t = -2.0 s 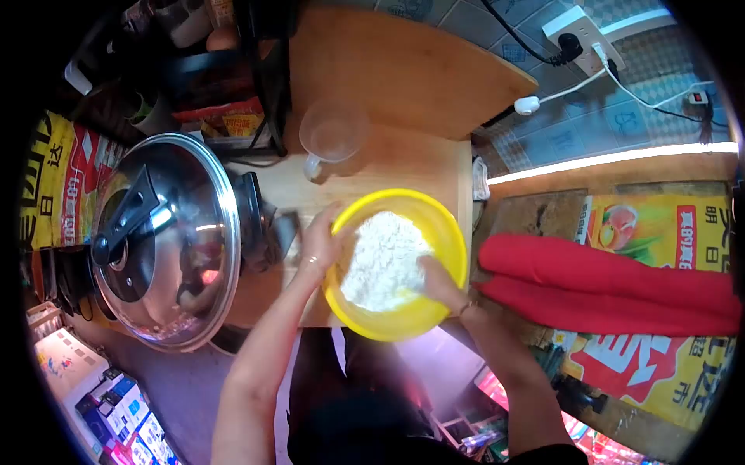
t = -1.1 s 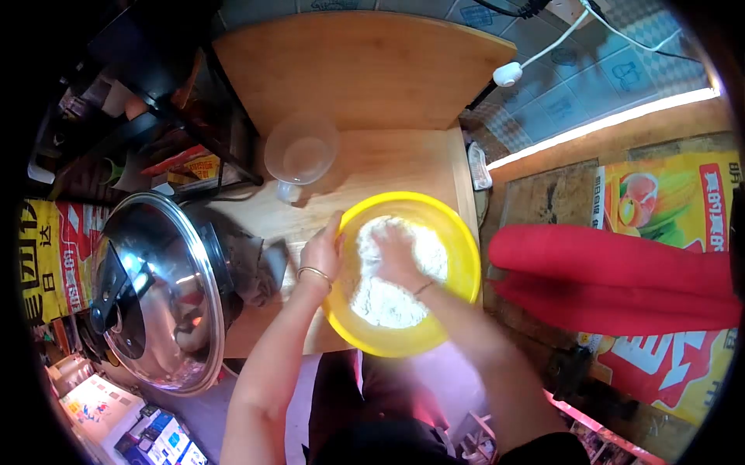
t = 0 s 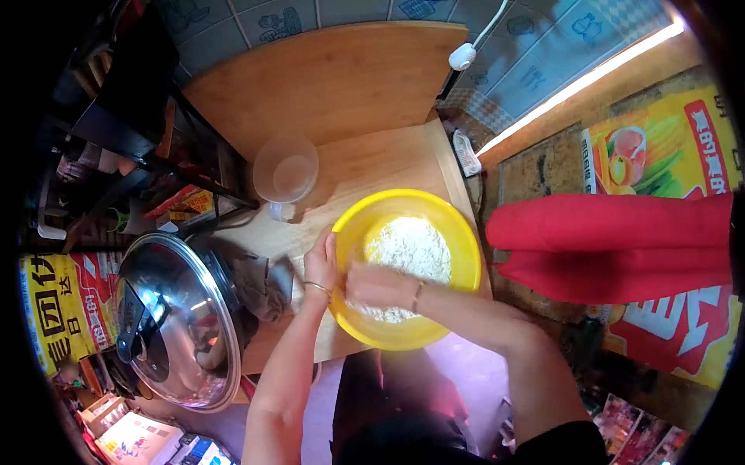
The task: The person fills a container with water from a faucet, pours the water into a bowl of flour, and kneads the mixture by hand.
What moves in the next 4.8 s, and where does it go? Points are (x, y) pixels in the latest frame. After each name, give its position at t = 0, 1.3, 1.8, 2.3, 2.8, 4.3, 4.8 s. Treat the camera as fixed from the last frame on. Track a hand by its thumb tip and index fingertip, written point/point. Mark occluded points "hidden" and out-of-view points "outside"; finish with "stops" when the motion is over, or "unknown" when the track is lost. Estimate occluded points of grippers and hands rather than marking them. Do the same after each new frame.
yellow plastic mixing bowl: (404, 269) (399, 269) (402, 267) (384, 262) (387, 261) (396, 267) (390, 283)
crumbly white flour dough: (405, 263) (401, 273) (401, 269) (384, 252) (393, 257) (399, 266) (391, 278)
left hand: (330, 232)/(329, 223) (337, 238)/(328, 223) (335, 245)/(327, 233) (323, 232)/(315, 215) (325, 231)/(315, 216) (333, 234)/(323, 217) (329, 250)/(316, 234)
right hand: (359, 284)/(361, 283) (390, 252)/(376, 256) (382, 239)/(374, 241) (364, 252)/(374, 230) (356, 276)/(357, 257) (390, 301)/(381, 289) (399, 292)/(395, 270)

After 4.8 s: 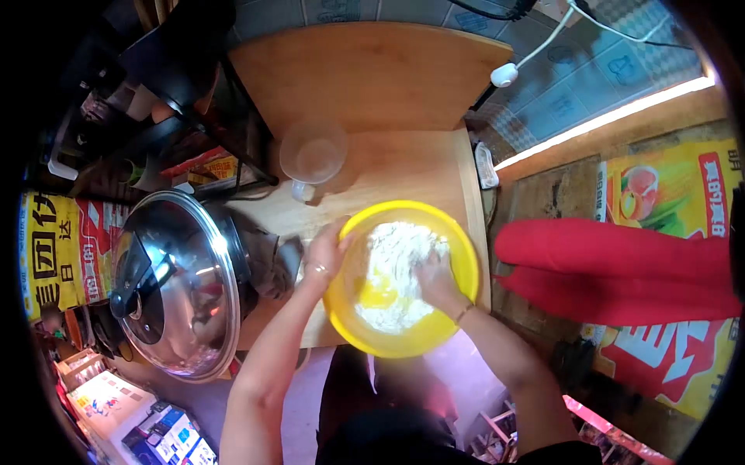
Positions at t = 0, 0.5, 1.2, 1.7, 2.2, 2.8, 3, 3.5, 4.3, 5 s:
yellow plastic mixing bowl: (400, 278) (417, 262) (420, 258) (413, 258) (416, 254) (417, 249) (414, 254) (414, 256) (409, 264) (410, 258)
crumbly white flour dough: (399, 274) (414, 260) (419, 260) (415, 254) (419, 251) (415, 255) (420, 252) (410, 259) (396, 270) (407, 258)
left hand: (346, 237)/(335, 219) (356, 228)/(347, 213) (352, 227)/(349, 217) (358, 220)/(350, 202) (354, 223)/(346, 205) (354, 223)/(347, 204) (355, 219)/(348, 204) (355, 223)/(347, 209) (347, 237)/(337, 220) (350, 237)/(339, 220)
right hand: (405, 289)/(404, 267) (394, 260)/(402, 234) (413, 254)/(411, 237) (389, 255)/(400, 236) (377, 277)/(380, 254) (406, 242)/(410, 223) (374, 283)/(367, 264) (406, 219)/(410, 215) (386, 290)/(386, 271) (387, 261)/(391, 238)

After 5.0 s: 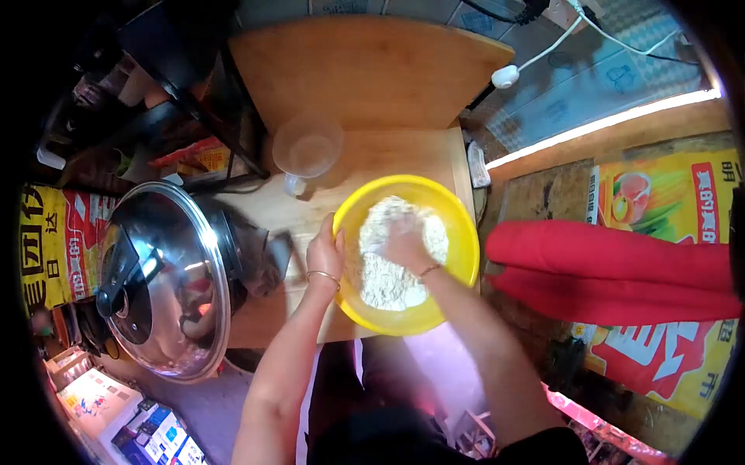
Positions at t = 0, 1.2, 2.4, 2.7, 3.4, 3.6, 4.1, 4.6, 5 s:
right hand: (379, 258)/(384, 234) (367, 261)/(373, 238) (360, 283)/(371, 250) (380, 250)/(389, 222) (391, 230)/(392, 228) (396, 237)/(402, 217) (374, 217)/(376, 213) (356, 275)/(354, 250) (374, 285)/(367, 257)

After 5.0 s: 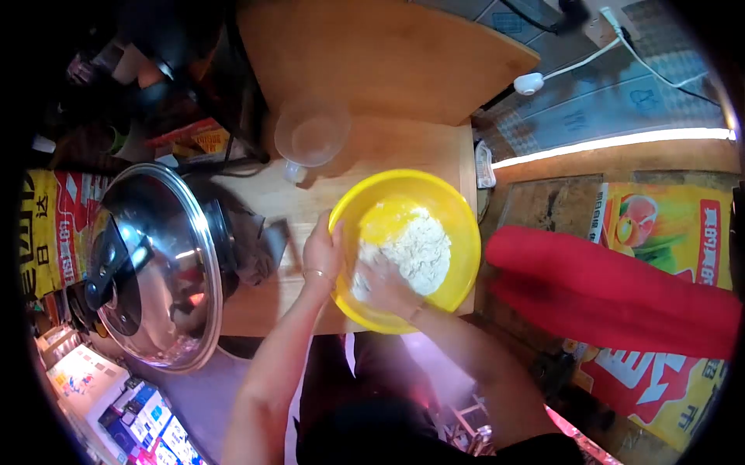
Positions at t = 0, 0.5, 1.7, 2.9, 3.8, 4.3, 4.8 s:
yellow plastic mixing bowl: (404, 251) (394, 276) (418, 255) (464, 242) stops
translucent plastic water scoop: (312, 133) (312, 133) (312, 133) (324, 278) (327, 269) (317, 287) (315, 284)
crumbly white flour dough: (407, 251) (392, 258) (407, 247) (412, 250) (407, 250) stops
left hand: (341, 225)/(331, 215) (332, 241)/(319, 228) (327, 209)/(301, 196) (280, 292)/(265, 258) (285, 280)/(272, 248) (270, 300)/(260, 265) (273, 299)/(258, 265)
right hand: (370, 281)/(365, 252) (388, 268)/(392, 237) (391, 289)/(391, 266) (382, 287)/(384, 266) (397, 249)/(401, 224) (388, 244)/(387, 234) (401, 238)/(401, 218)

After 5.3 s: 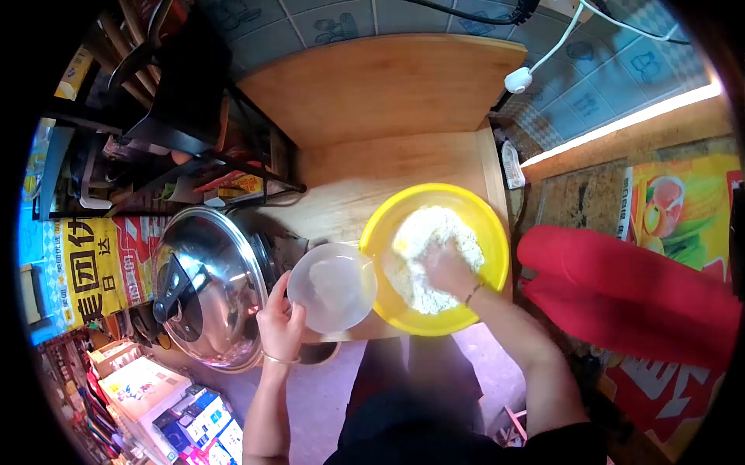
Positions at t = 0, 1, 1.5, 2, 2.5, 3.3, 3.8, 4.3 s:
translucent plastic water scoop: (332, 287) (353, 272) (341, 271) (335, 303) (366, 312) (347, 301) (348, 270) (354, 247)
crumbly white flour dough: (433, 257) (438, 255) (435, 260) (429, 250) (433, 240) (436, 234) (436, 235) (439, 254)
left hand: (298, 299)/(286, 274) (314, 282)/(305, 253) (305, 281)/(296, 253) (302, 314)/(292, 285) (331, 318)/(325, 289) (313, 313)/(305, 285) (311, 281)/(303, 253) (314, 255)/(308, 225)
right hand: (419, 272)/(416, 251) (400, 278)/(404, 250) (409, 271)/(403, 257) (420, 267)/(415, 259) (447, 259)/(443, 252) (431, 241)/(422, 234) (417, 260)/(412, 237) (427, 267)/(428, 246)

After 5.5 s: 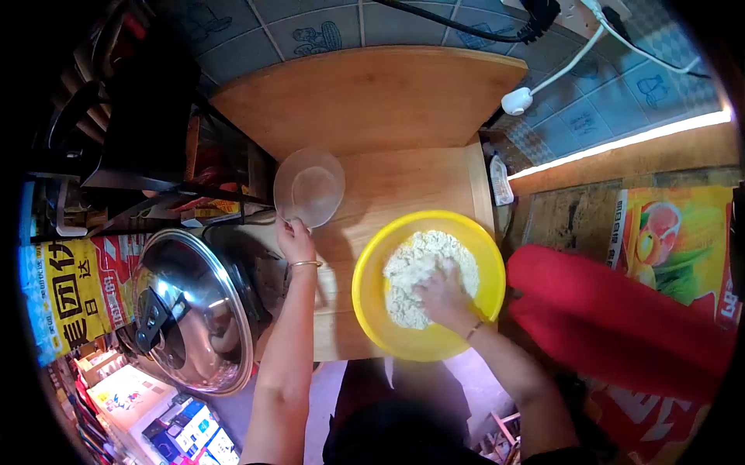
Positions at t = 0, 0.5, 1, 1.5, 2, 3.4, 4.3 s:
yellow plastic mixing bowl: (428, 285) (417, 276) (393, 300) (401, 287) (408, 293) (394, 308) (379, 317)
crumbly white flour dough: (428, 276) (419, 274) (411, 277) (424, 273) (428, 280) (418, 287) (407, 283)
left hand: (294, 217)/(284, 204) (364, 253)/(362, 229) (357, 255)/(355, 229) (361, 248)/(361, 218) (364, 260)/(359, 228) (356, 254)/(351, 234) (350, 256)/(345, 234)
right hand: (417, 304)/(414, 282) (408, 308)/(396, 294) (402, 288)/(403, 266) (389, 286)/(389, 263) (414, 303)/(406, 282) (389, 314)/(379, 294) (395, 293)/(394, 268)

